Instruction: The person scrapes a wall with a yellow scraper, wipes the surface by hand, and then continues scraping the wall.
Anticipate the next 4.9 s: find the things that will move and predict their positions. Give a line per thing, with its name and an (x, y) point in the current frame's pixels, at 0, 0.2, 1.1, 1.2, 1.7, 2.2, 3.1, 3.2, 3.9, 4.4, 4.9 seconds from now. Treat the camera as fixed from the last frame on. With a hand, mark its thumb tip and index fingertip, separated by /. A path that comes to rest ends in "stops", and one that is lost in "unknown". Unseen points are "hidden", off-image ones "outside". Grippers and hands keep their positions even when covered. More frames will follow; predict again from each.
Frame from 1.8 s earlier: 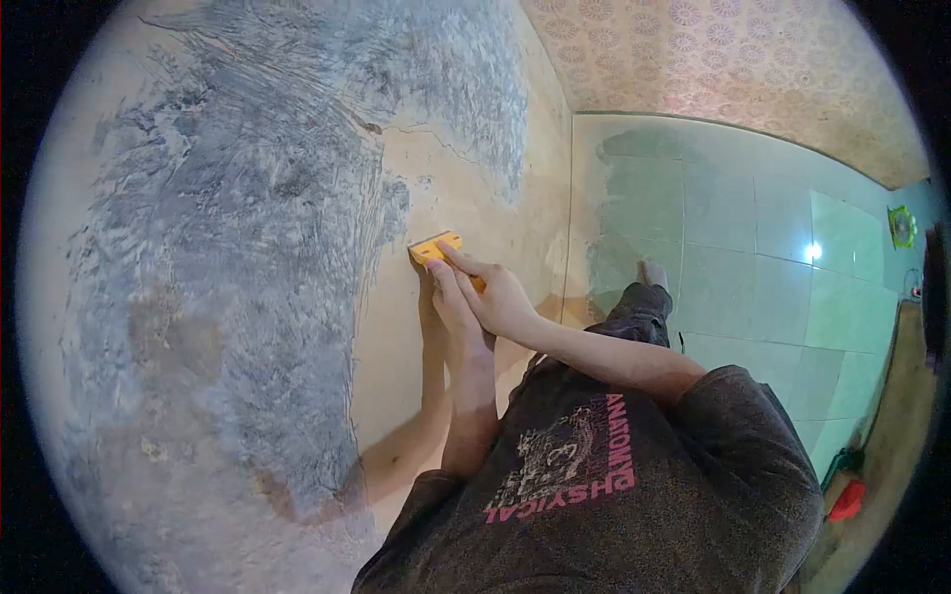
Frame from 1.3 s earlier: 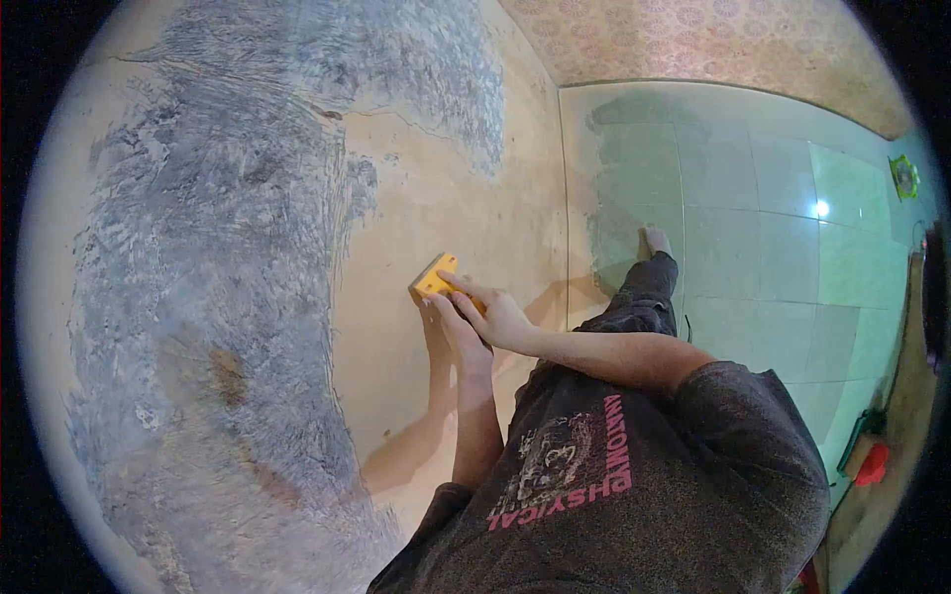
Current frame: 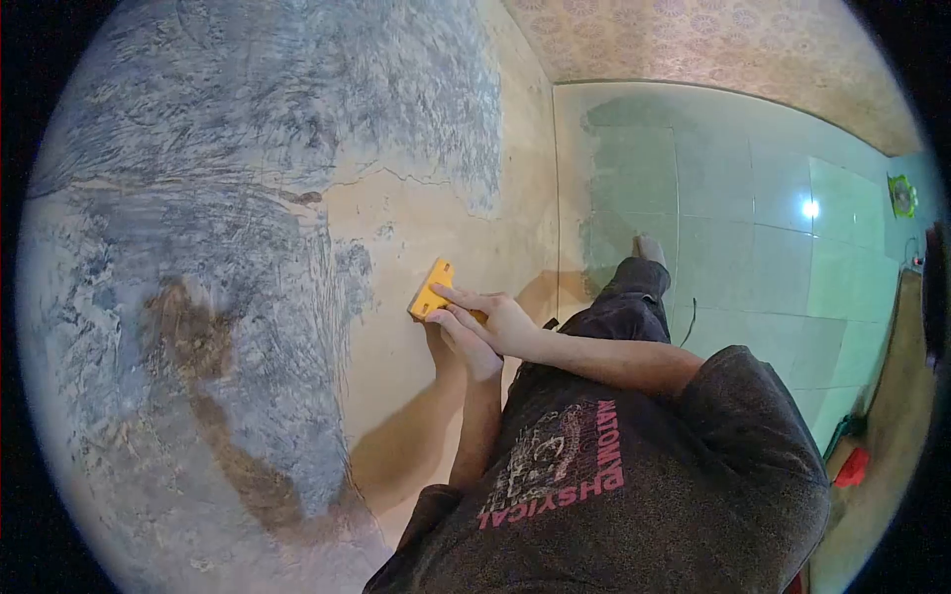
yellow scraper: (434, 294) (434, 290) (415, 355) (411, 343) (406, 294) (400, 200) (424, 339) (426, 348) (430, 346) (419, 312) (421, 305)
left hand: (455, 304)/(445, 288) (452, 295)/(450, 285) (407, 377)/(430, 340) (404, 374)/(427, 340) (396, 319)/(430, 290) (382, 222)/(417, 200) (420, 361)/(434, 322) (426, 369)/(438, 329) (430, 367)/(450, 332) (413, 334)/(436, 308) (408, 327)/(422, 291)
right hand: (455, 315)/(439, 290) (454, 315)/(440, 289) (440, 382)/(421, 354) (438, 369)/(419, 341) (431, 318)/(415, 290) (422, 222)/(410, 200) (457, 360)/(436, 336) (460, 368)/(439, 345) (448, 372)/(436, 345) (439, 332)/(428, 306) (440, 324)/(428, 294)

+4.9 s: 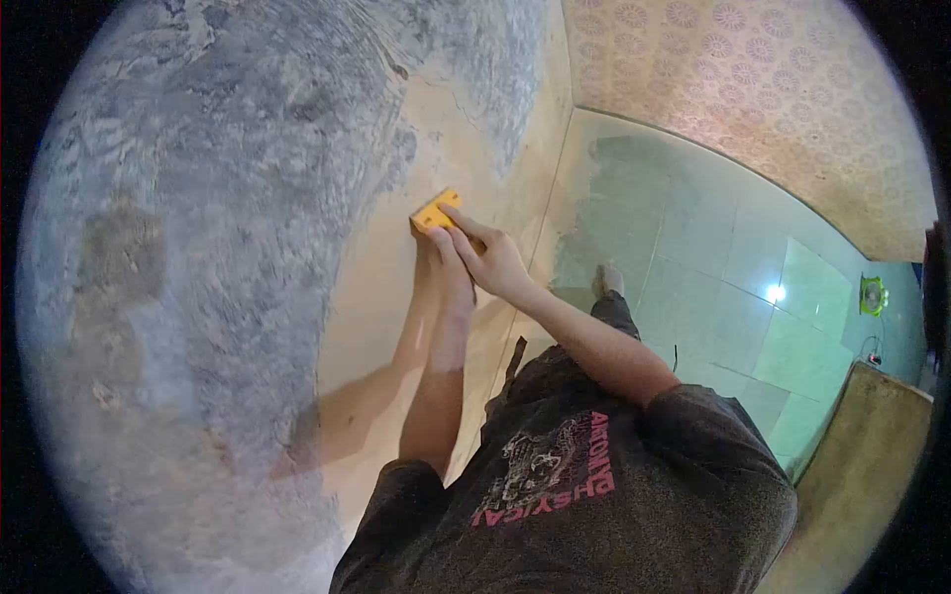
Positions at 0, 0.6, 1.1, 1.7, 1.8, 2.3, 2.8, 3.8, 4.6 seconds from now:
yellow scraper: (440, 214) (454, 238) (449, 255) (433, 250) (436, 236) (443, 213) (443, 211) (444, 212) (462, 135)
left hand: (425, 225)/(439, 208) (446, 247)/(477, 247) (439, 275)/(463, 254) (424, 269)/(460, 252) (427, 255)/(450, 249) (446, 228)/(469, 225) (427, 241)/(462, 217) (424, 227)/(437, 218) (451, 144)/(466, 148)
right hand: (454, 233)/(449, 207) (473, 258)/(464, 230) (468, 281)/(460, 253) (449, 272)/(444, 245) (450, 258)/(446, 232) (460, 231)/(454, 208) (462, 226)/(457, 203) (462, 225)/(456, 201) (477, 151)/(474, 128)

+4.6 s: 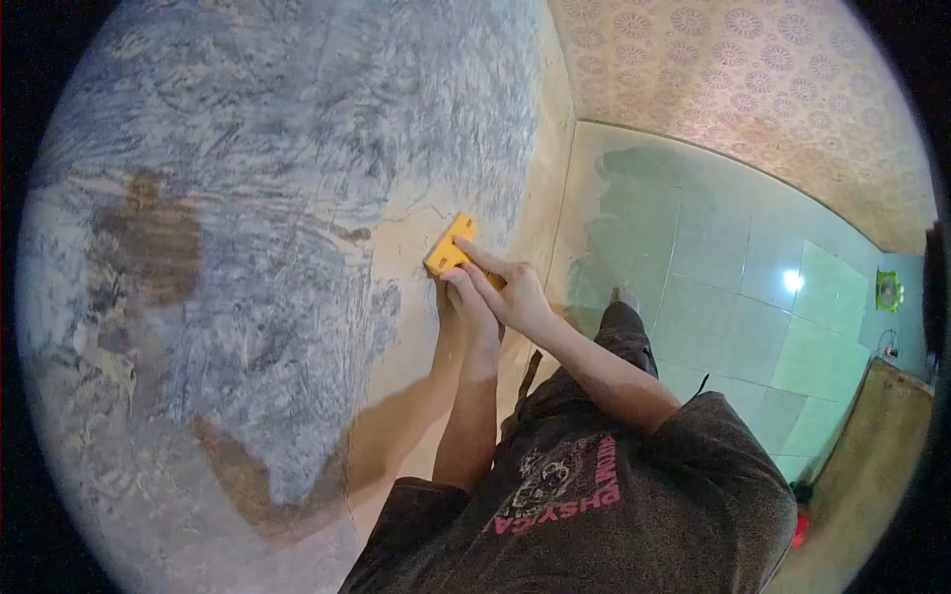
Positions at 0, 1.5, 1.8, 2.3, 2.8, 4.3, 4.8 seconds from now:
yellow scraper: (452, 248) (424, 364) (425, 327) (426, 319) (419, 388) (414, 330) (411, 379)
left hand: (440, 269)/(459, 249) (409, 388)/(440, 346) (410, 361)/(442, 321) (411, 353)/(442, 305) unknown
right hand: (469, 272)/(463, 240) (447, 390)/(433, 363) (446, 360)/(435, 328) (449, 354)/(436, 319) (447, 411)/(431, 381) (437, 368)/(423, 333) (439, 404)/(423, 371)

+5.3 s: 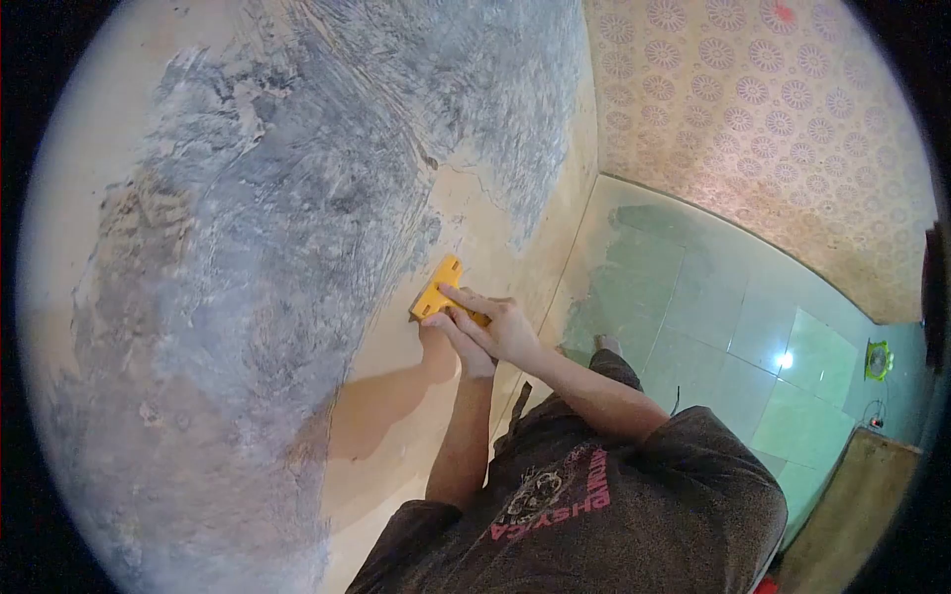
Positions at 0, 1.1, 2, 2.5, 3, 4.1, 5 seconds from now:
yellow scraper: (440, 290) (569, 369) (616, 334) (638, 307) (641, 288) (655, 277) (663, 291)
folded brown sandpaper piece: hidden (522, 393) (626, 390) (509, 251) (316, 44) outside (459, 260)
right hand: (457, 316)/(448, 286) (552, 408)/(557, 413) (621, 360)/(611, 370) (633, 320)/(634, 336) (633, 301)/(632, 316) (646, 288)/(644, 302) (653, 302)/(650, 314)

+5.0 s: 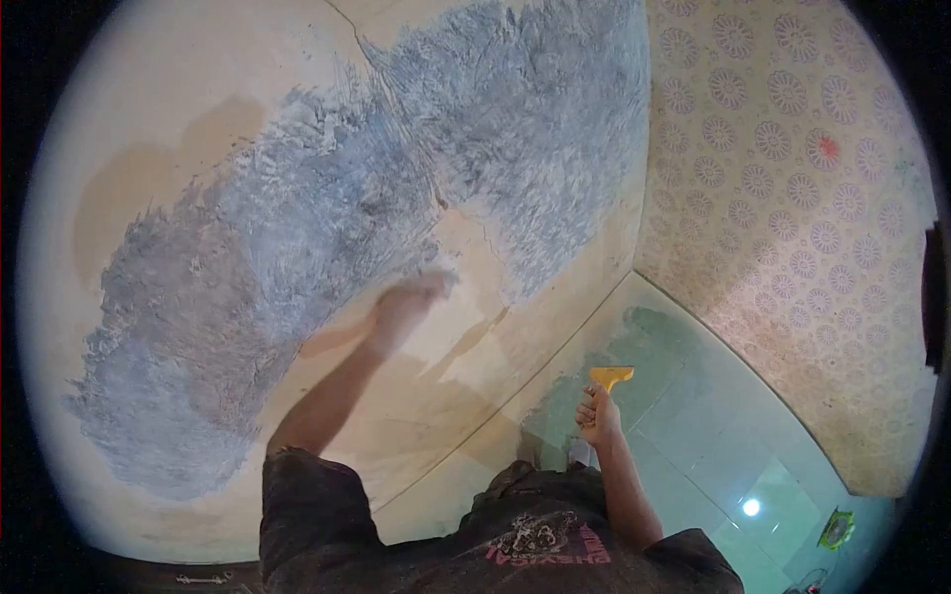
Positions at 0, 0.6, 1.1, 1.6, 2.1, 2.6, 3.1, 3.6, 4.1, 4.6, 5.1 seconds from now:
yellow scraper: (609, 377) (629, 381) (614, 377) (620, 389) (561, 375) (455, 322) (433, 346) (424, 330) (429, 310) (432, 309) (441, 295)
folded brown sandpaper piece: (441, 281) (456, 282) (474, 288) (467, 225) (483, 376) (434, 384) (419, 385) (411, 376) (421, 351) hidden hidden
left hand: (438, 294)/(449, 285) (448, 298)/(456, 285) (468, 302)/(478, 288) (459, 256)/(469, 235) (479, 371)/(481, 371) (437, 373)/(437, 380) (420, 349)/(432, 352) (414, 338)/(429, 337) (406, 312)/(434, 318) (415, 315)/(441, 319) (425, 295)/(452, 312)
right hand: (596, 383)/(589, 392) (614, 386)/(608, 393) (600, 380)/(595, 389) (607, 390)/(600, 396) (570, 389)/(561, 383) (460, 342)/(465, 322) (434, 366)/(445, 345) (425, 351)/(439, 330) (426, 333)/(439, 313) (429, 330)/(443, 309) (438, 319)/(450, 297)

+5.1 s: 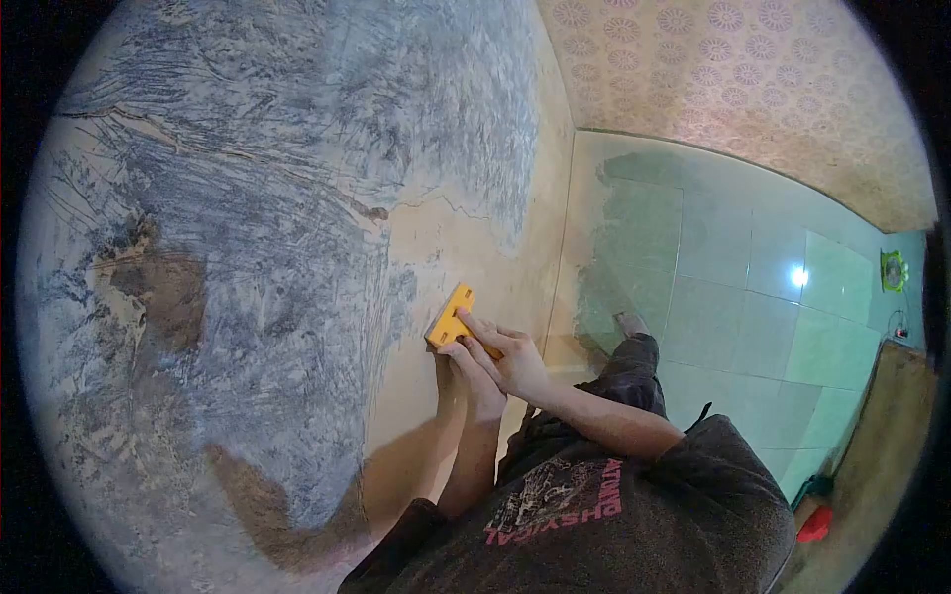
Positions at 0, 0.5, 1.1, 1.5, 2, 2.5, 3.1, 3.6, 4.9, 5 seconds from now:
yellow scraper: (452, 318) (452, 316) (449, 286) (445, 233) (447, 274) (453, 351) (448, 335) (447, 315) (454, 341) (452, 336)
left hand: (439, 341)/(479, 325) (436, 344)/(474, 319) (433, 314)/(463, 290) (427, 264)/(454, 242) (432, 300)/(446, 270) (441, 377)/(463, 339) (433, 366)/(460, 330) (435, 342)/(460, 312) (443, 368)/(461, 329) (440, 365)/(458, 326)
right hand: (470, 346)/(463, 311) (468, 345)/(463, 309) (466, 314)/(460, 275) (464, 263)/(461, 224) (470, 306)/(465, 265) (478, 379)/(465, 343) (468, 364)/(459, 328) (468, 341)/(458, 303) (483, 373)/(472, 337) (478, 365)/(467, 330)

